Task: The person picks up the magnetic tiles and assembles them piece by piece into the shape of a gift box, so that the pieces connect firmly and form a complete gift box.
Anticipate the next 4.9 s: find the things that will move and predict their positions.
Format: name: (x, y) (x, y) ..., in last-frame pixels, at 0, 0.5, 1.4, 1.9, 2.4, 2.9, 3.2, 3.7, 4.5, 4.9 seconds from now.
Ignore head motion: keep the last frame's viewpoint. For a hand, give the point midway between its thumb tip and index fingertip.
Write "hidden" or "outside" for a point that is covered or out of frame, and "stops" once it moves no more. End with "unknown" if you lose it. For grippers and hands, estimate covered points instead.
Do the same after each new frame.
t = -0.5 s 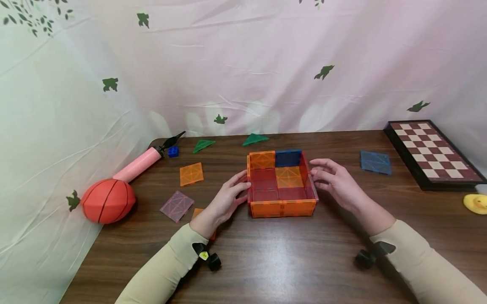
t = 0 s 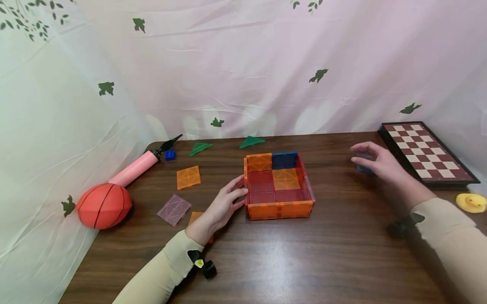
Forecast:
blue square magnetic tile: (366, 163) (367, 163) (298, 145) (260, 161) (255, 166) (257, 166) stops
orange square magnetic tile: (199, 225) (199, 225) (199, 225) (199, 225) (199, 225) (199, 225) (199, 225) (206, 226) (211, 206) (246, 159)
left hand: (250, 182) (250, 182) (250, 183) (249, 183) (250, 183) (249, 185) (246, 194) (221, 223) (221, 207) (257, 161)
right hand: (357, 153) (367, 164) (298, 147) (261, 163) (257, 170) (260, 162) (280, 152) (310, 162) (309, 170) (310, 171)

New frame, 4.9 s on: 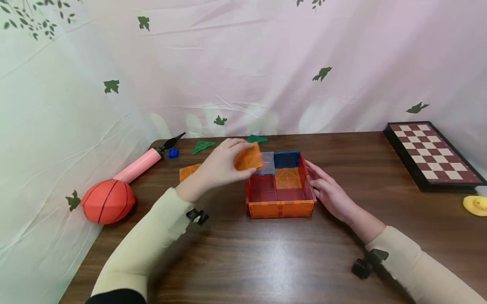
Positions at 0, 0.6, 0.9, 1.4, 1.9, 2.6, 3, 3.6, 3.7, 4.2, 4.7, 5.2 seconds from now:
orange square magnetic tile: (248, 157) (295, 156) (292, 162) stops
purple square magnetic tile: hidden hidden hidden hidden hidden (177, 206) (181, 209) (213, 186) (221, 184) (256, 186) (263, 186) (260, 186)
left hand: (258, 159) (304, 157) (302, 162) (297, 155) (240, 165) (185, 209) (187, 212) (223, 191) (231, 189) (266, 192) (273, 192) (260, 181)
right hand: (312, 170) (312, 171) (312, 171) (312, 171) (309, 159) (301, 156) stops

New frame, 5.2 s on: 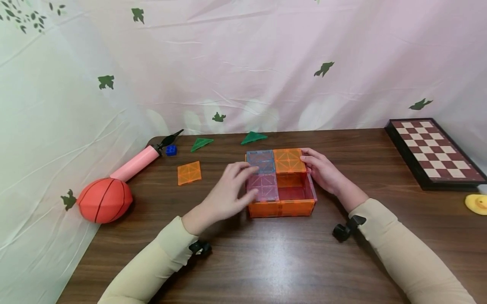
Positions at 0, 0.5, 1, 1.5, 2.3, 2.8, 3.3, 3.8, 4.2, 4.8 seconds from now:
blue square magnetic tile: (260, 161) (260, 161) (260, 161) (260, 161) (260, 161) (260, 161) (260, 161) (263, 161) (271, 157) (286, 159)
orange square magnetic tile: (289, 160) (289, 160) (289, 160) (289, 160) (289, 160) (289, 160) (289, 160) (293, 162) (298, 169) (296, 183)
purple square magnetic tile: (263, 187) (263, 187) (263, 187) (263, 187) (263, 187) (263, 187) (263, 187) (262, 186) (255, 177) (258, 167)
orange square magnetic tile: (189, 173) (189, 173) (195, 174) (209, 167) (298, 181) (300, 187) (297, 186) (296, 189) (285, 192) (268, 193)
left hand: (260, 181) (200, 170) (200, 175) (215, 166) (306, 182) (309, 188) (255, 185) (252, 190) (247, 181) (244, 169)
right hand: (303, 154) (303, 154) (303, 154) (303, 154) (303, 154) (304, 154) (302, 152) (306, 156) (317, 167) (323, 184)

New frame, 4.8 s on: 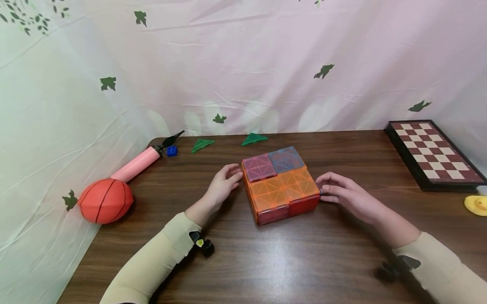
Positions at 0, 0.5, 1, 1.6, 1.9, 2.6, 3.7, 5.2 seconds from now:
blue square magnetic tile: (286, 160) (286, 159) (289, 160) (301, 161) stops
purple square magnetic tile: (259, 167) (258, 167) (262, 165) (269, 161) stops
green triangular magnetic tile: (201, 144) (201, 144) (201, 144) (201, 144) (201, 144) (218, 162) (223, 162) (272, 170)
left hand: (244, 170) (254, 193) (257, 190) (246, 164) (220, 145) (227, 172) (222, 158) (266, 146)
right hand: (323, 185) (307, 155) (306, 154) (316, 156) stops

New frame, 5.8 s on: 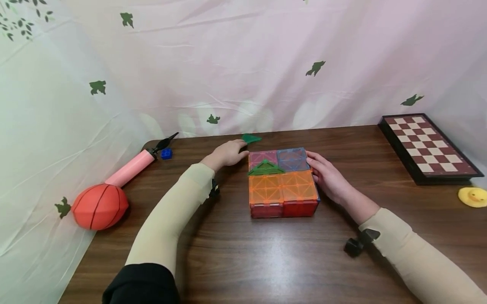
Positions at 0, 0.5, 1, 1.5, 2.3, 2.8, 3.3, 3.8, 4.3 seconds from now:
green triangular magnetic tile: (250, 139) (241, 153) (241, 150) (241, 148) (290, 153) (296, 162) stops
left hand: (251, 148) (243, 156) (241, 150) (241, 143) (288, 150) (294, 159) (297, 163) (293, 157) unknown
right hand: (310, 154) (310, 155) (310, 155) (312, 165) unknown

